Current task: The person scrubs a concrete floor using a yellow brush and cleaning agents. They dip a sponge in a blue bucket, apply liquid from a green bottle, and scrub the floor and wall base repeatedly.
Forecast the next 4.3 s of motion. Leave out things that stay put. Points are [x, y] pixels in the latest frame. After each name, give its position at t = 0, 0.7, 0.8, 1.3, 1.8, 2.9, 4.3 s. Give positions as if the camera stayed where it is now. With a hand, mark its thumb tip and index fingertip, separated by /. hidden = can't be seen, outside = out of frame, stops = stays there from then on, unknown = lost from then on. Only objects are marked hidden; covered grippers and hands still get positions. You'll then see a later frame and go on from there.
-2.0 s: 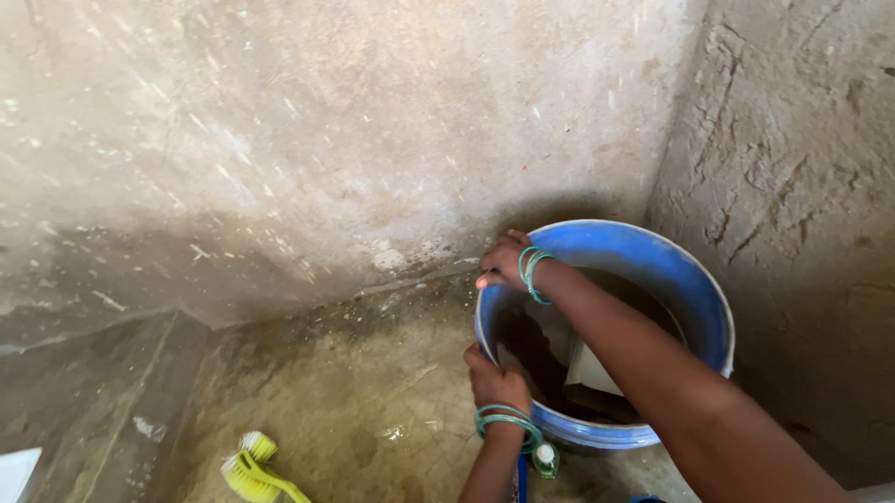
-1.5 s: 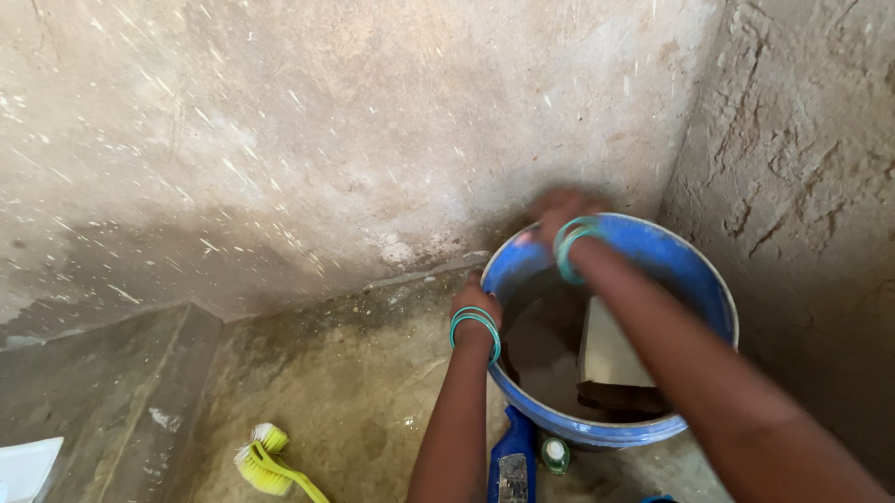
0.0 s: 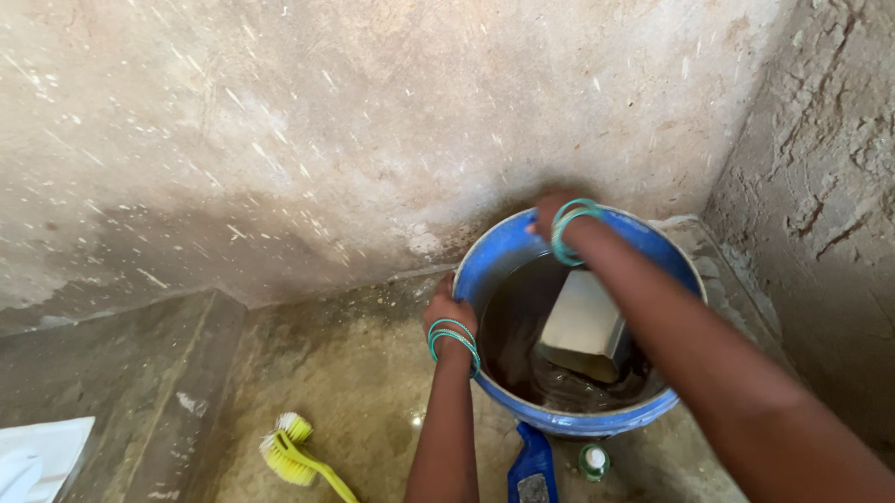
large blue bucket: [579, 321] [550, 321] [552, 321] [521, 317] [504, 317] [415, 332] [378, 350]
left hand: [459, 303]/[447, 273] [440, 343]/[428, 313] [438, 341]/[430, 312] [422, 294]/[412, 276] [403, 312]/[391, 296] [331, 363]/[316, 369] [307, 403]/[272, 385]
right hand: [529, 230]/[547, 222] [609, 222]/[607, 223] [607, 221]/[604, 221] [592, 244]/[601, 238] [568, 253]/[583, 236] [498, 307]/[508, 272] [376, 430]/[400, 403]

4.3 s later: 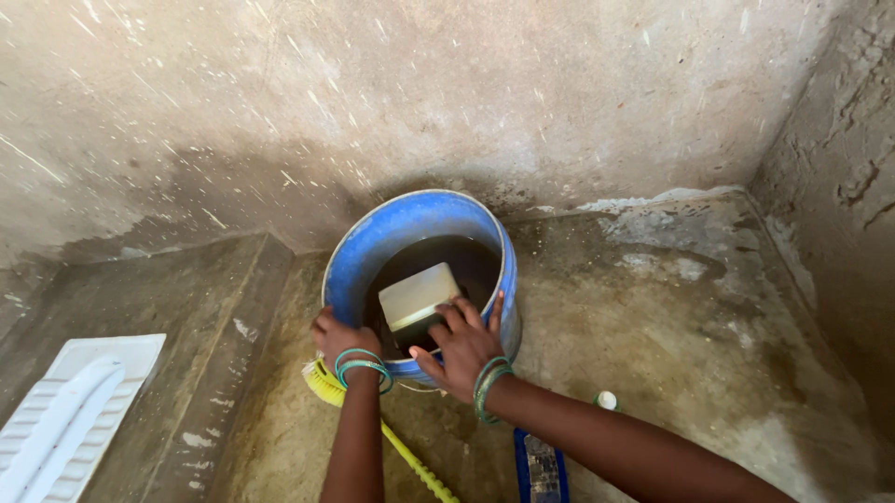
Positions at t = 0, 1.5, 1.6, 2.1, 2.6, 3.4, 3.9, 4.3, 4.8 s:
large blue bucket: [421, 286] [388, 275] [389, 275] [387, 274] [383, 272] [350, 291] [356, 283] [363, 277] [359, 276]
off-white cut plastic container: [420, 298] [420, 298] [420, 298] [420, 298] [420, 298] [420, 298] [353, 283] [365, 285] [378, 294]
left hand: [356, 330]/[327, 311] [380, 313]/[378, 312] [389, 328]/[373, 321] [392, 332]/[370, 324] [386, 338]/[352, 324] [398, 321]/[353, 322] [382, 286]/[333, 299] [359, 285]/[325, 288] [367, 300]/[366, 303]
right hand: [416, 351]/[438, 332] [464, 298]/[456, 270] [468, 295]/[458, 265] [409, 354]/[408, 317] [409, 336]/[403, 314] [418, 317]/[400, 296] [413, 327]/[403, 292] [414, 330]/[410, 305] [410, 327]/[408, 308]

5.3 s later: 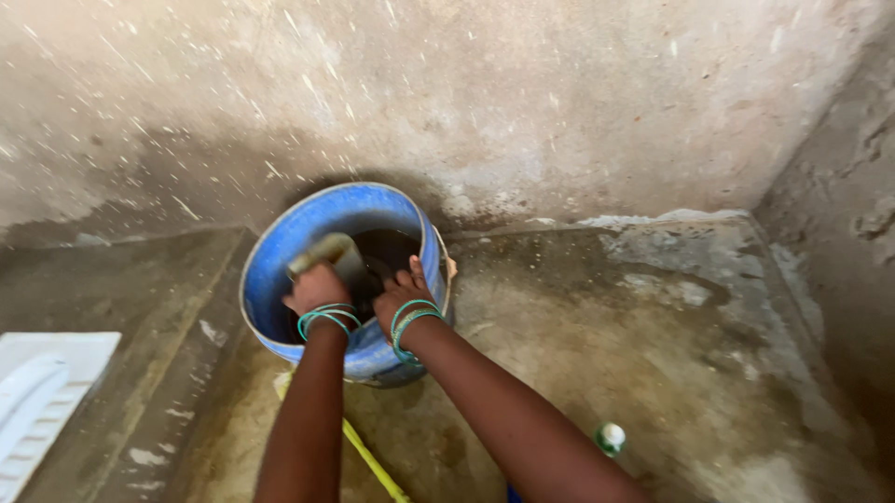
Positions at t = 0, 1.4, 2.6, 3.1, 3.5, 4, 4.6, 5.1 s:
off-white cut plastic container: [333, 263] [685, 185] [625, 236] [527, 309] [491, 365] [476, 376] stops
small green bottle with white cap: [610, 440] [610, 440] [610, 440] [610, 440] [598, 436] [568, 365] [535, 403] [459, 424]
left hand: [323, 272]/[325, 268] [671, 167]/[677, 164] [623, 221]/[619, 220] [530, 320]/[534, 311] [483, 373]/[488, 354] [571, 379]/[551, 327] [548, 405]/[535, 364] [451, 405]/[453, 390]
right hand: [391, 332]/[383, 312] [761, 197]/[755, 195] [650, 240]/[643, 252] [628, 426]/[596, 383] [588, 434]/[578, 423] [560, 356]/[559, 340] [609, 368]/[619, 343] [615, 368]/[619, 338]

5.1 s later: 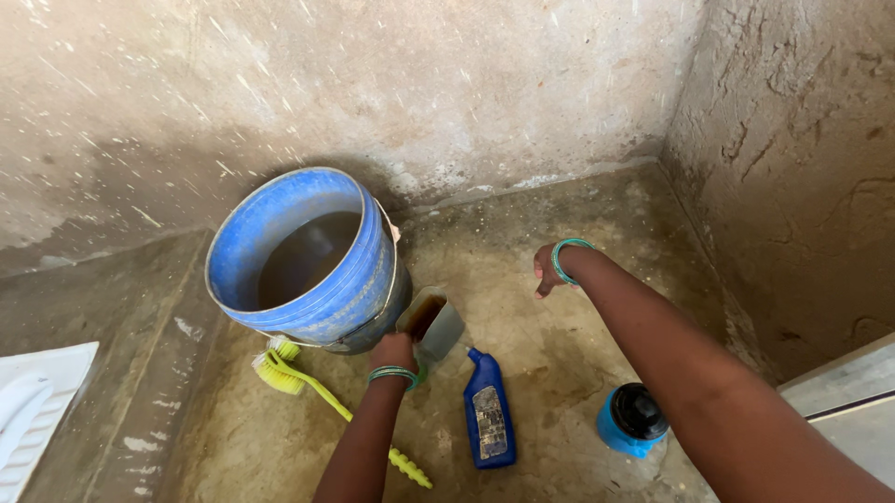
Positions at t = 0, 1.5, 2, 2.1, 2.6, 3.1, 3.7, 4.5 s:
small green bottle with white cap: [417, 374] [393, 377] stops
light blue bottle with black lid: [632, 419] [430, 289] [374, 315] [352, 319] [295, 398] [334, 399] [330, 390] [310, 407]
yellow long-handled brush: [333, 402] [333, 402] [333, 402] [333, 402] [333, 402] [333, 402] [287, 434] [70, 410]
left hand: [408, 359]/[409, 347] [423, 259]/[397, 237] [358, 278]/[339, 256] [339, 283]/[316, 261] [302, 355]/[276, 340] [327, 416]/[329, 368] [310, 378]/[313, 357] [233, 310]/[217, 295]
right hand: [538, 299]/[543, 276] [484, 294]/[461, 253] [389, 341]/[366, 312] [364, 347]/[351, 318] [381, 342]/[371, 317] [400, 315]/[396, 306] [393, 488]/[384, 466] [252, 436]/[240, 401]

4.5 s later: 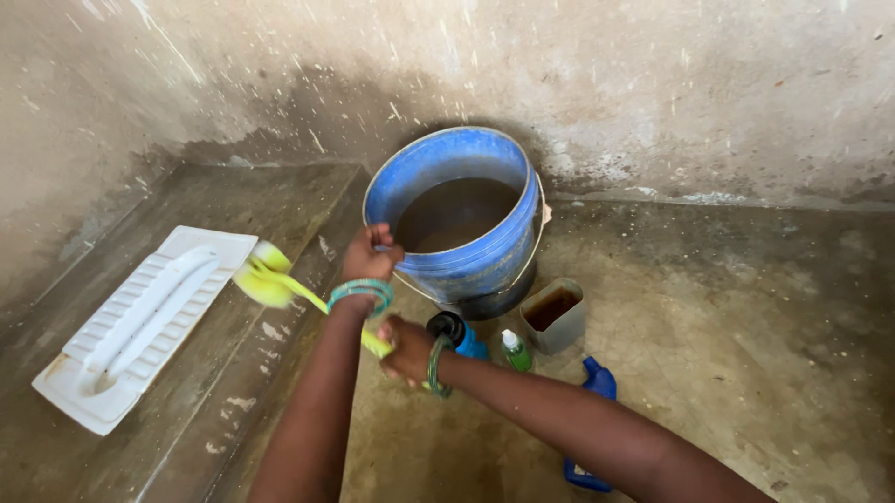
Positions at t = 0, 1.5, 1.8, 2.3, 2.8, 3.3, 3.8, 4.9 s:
yellow long-handled brush: [317, 302] [585, 185] [592, 227] [584, 252] [616, 266] [738, 291] [861, 288] [659, 275]
left hand: [398, 249]/[387, 231] [446, 274]/[416, 272] [468, 275]/[434, 281] [475, 258]/[451, 265] [477, 258]/[454, 267] [500, 250]/[475, 226] [502, 251]/[488, 207] [516, 256]/[497, 210]
right hand: [388, 366]/[383, 331] [655, 255]/[658, 226] [666, 281]/[671, 254] [663, 302]/[659, 268] [684, 326]/[675, 298] [734, 364]/[756, 333] [867, 352]/outside [680, 349]/[690, 322]

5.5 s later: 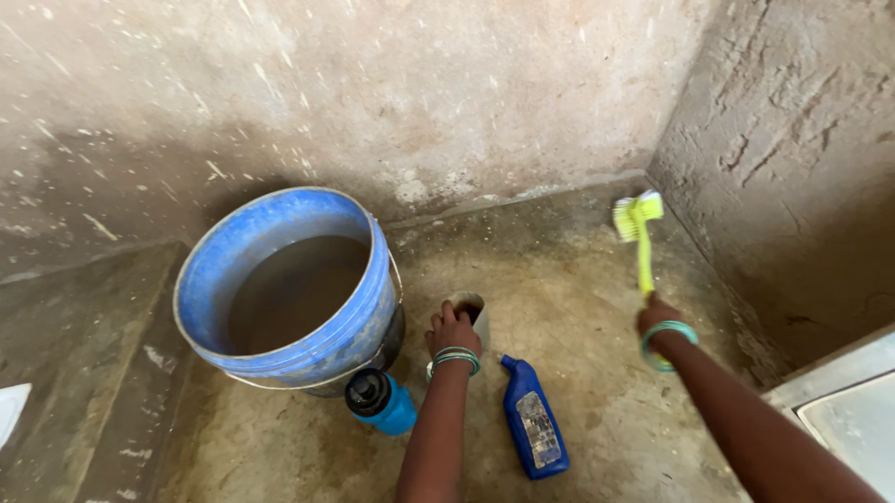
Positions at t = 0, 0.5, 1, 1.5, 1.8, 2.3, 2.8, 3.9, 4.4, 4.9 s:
off-white cut plastic container: [468, 320] [465, 324] [487, 319] [484, 280] [505, 212] [500, 253] [512, 290] [518, 304] [506, 302] [499, 302]
yellow long-handled brush: [643, 249] [505, 280] [634, 262] [564, 286] [575, 263] [623, 251] [652, 237] [539, 293] [671, 267] [535, 284]
left hand: [471, 333]/[462, 318] [470, 338]/[448, 317] [475, 339]/[469, 336] [530, 257]/[520, 239] [541, 199]/[532, 194] [498, 246]/[478, 228] [512, 285]/[488, 263] [514, 300]/[488, 285] [503, 298]/[476, 286] [498, 296]/[467, 281]
right hand: [640, 307]/[646, 286] [567, 344]/[557, 317] [642, 336]/[654, 304] [607, 375]/[599, 332] [628, 332]/[609, 299] [637, 327]/[642, 299] [671, 305]/[662, 276] [590, 379]/[578, 343] [657, 341]/[675, 311] [591, 341]/[584, 318]

